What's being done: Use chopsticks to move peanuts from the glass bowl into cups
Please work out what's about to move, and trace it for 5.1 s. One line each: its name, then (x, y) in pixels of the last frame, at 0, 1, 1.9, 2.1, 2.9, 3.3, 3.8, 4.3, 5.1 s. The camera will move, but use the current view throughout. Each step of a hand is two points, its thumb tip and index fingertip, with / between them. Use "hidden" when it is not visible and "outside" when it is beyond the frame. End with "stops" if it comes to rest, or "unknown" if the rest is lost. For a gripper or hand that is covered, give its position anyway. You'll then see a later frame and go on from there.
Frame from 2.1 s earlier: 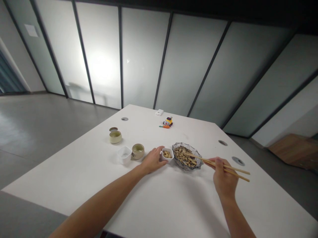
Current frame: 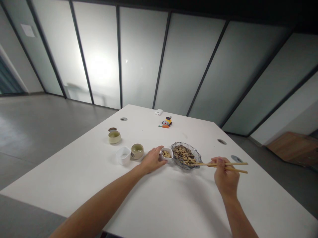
pair of wooden chopsticks: (219, 166) (222, 164) (208, 163) (211, 163) (212, 165) (215, 164) (220, 165) (209, 164) (217, 156)
right hand: (220, 157)/(212, 161) (220, 156)/(213, 159) (205, 158)/(200, 160) (209, 157)/(204, 160) (207, 159)/(203, 163) (212, 159)/(208, 164) (216, 157)/(211, 162) (215, 158)/(207, 161) (213, 151)/(209, 153)

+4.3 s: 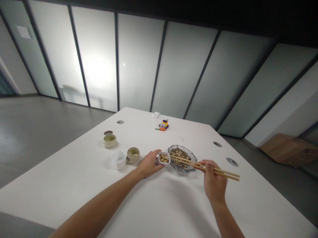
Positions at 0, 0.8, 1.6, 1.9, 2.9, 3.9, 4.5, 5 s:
pair of wooden chopsticks: (204, 168) (212, 160) (207, 163) (208, 162) (209, 162) (210, 172) (196, 174) (233, 178)
small white plastic cup with peanuts: (164, 159) (164, 158) (164, 159) (164, 159) (164, 158) (170, 161) (179, 175) (212, 166)
left hand: (162, 166)/(162, 152) (163, 166)/(163, 152) (163, 166)/(162, 152) (163, 166)/(163, 152) (161, 166)/(163, 152) (168, 169)/(167, 155) (177, 183)/(176, 167) (166, 162)/(168, 154)
right hand: (210, 162)/(202, 165) (207, 154)/(204, 157) (199, 156)/(196, 156) (207, 153)/(202, 158) (208, 153)/(203, 157) (205, 164)/(201, 165) (176, 177)/(177, 163) (208, 162)/(210, 157)

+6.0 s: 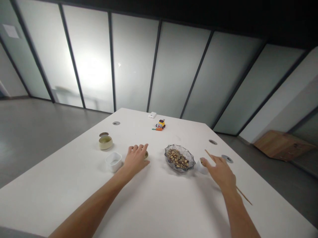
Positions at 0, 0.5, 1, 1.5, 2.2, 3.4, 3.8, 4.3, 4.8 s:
pair of wooden chopsticks: (229, 177) (215, 168) (202, 162) (199, 162) (206, 161) (200, 159) (195, 161) (195, 163) (200, 161)
open gold tin can: (145, 155) (155, 160) (157, 162) stops
left hand: (145, 161)/(148, 147) (158, 169)/(156, 150) (160, 171)/(159, 153) stops
right hand: (205, 158)/(209, 158) (216, 165)/(206, 163) (196, 155)/(196, 158) (193, 156)/(193, 158) (201, 154)/(199, 156) (201, 153)/(197, 157) (194, 155)/(190, 157) (189, 158)/(188, 159) (195, 155)/(194, 157)

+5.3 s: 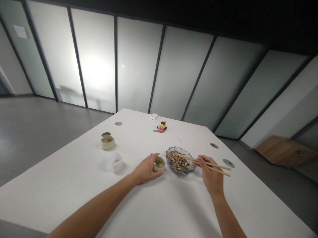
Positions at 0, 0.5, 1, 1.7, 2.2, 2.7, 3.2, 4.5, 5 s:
pair of wooden chopsticks: (203, 163) (199, 166) (203, 165) (194, 165) (212, 165) (202, 166) (201, 166) (207, 166) (200, 166)
right hand: (198, 158)/(197, 158) (193, 160)/(191, 162) (198, 158)/(197, 160) (193, 159)/(190, 161) (208, 156)/(205, 159) (198, 159)/(195, 162) (196, 160)/(194, 163) (202, 159)/(198, 162) (195, 161)/(192, 163)

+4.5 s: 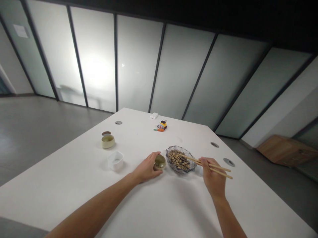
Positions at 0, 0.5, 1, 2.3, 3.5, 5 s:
pair of wooden chopsticks: (207, 165) (200, 165) (198, 164) (205, 164) (201, 165) (205, 166)
right hand: (202, 158)/(198, 161) (195, 160)/(192, 162) (192, 161)/(191, 163) (201, 157)/(197, 160) (197, 159)/(194, 163) (199, 159)/(197, 164)

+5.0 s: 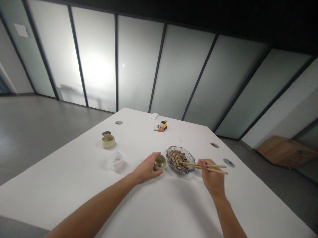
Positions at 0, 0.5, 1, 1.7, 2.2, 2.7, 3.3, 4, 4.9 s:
pair of wooden chopsticks: (205, 167) (203, 166) (202, 165) (197, 165) (206, 167) (206, 166) (205, 166) (209, 166) (195, 167)
right hand: (200, 160)/(197, 165) (198, 160)/(196, 165) (198, 159)/(196, 164) (199, 159)/(193, 163) (203, 159)/(200, 165) (202, 159)/(199, 165) (202, 158)/(200, 164) (208, 158)/(203, 162) (192, 161)/(189, 164)

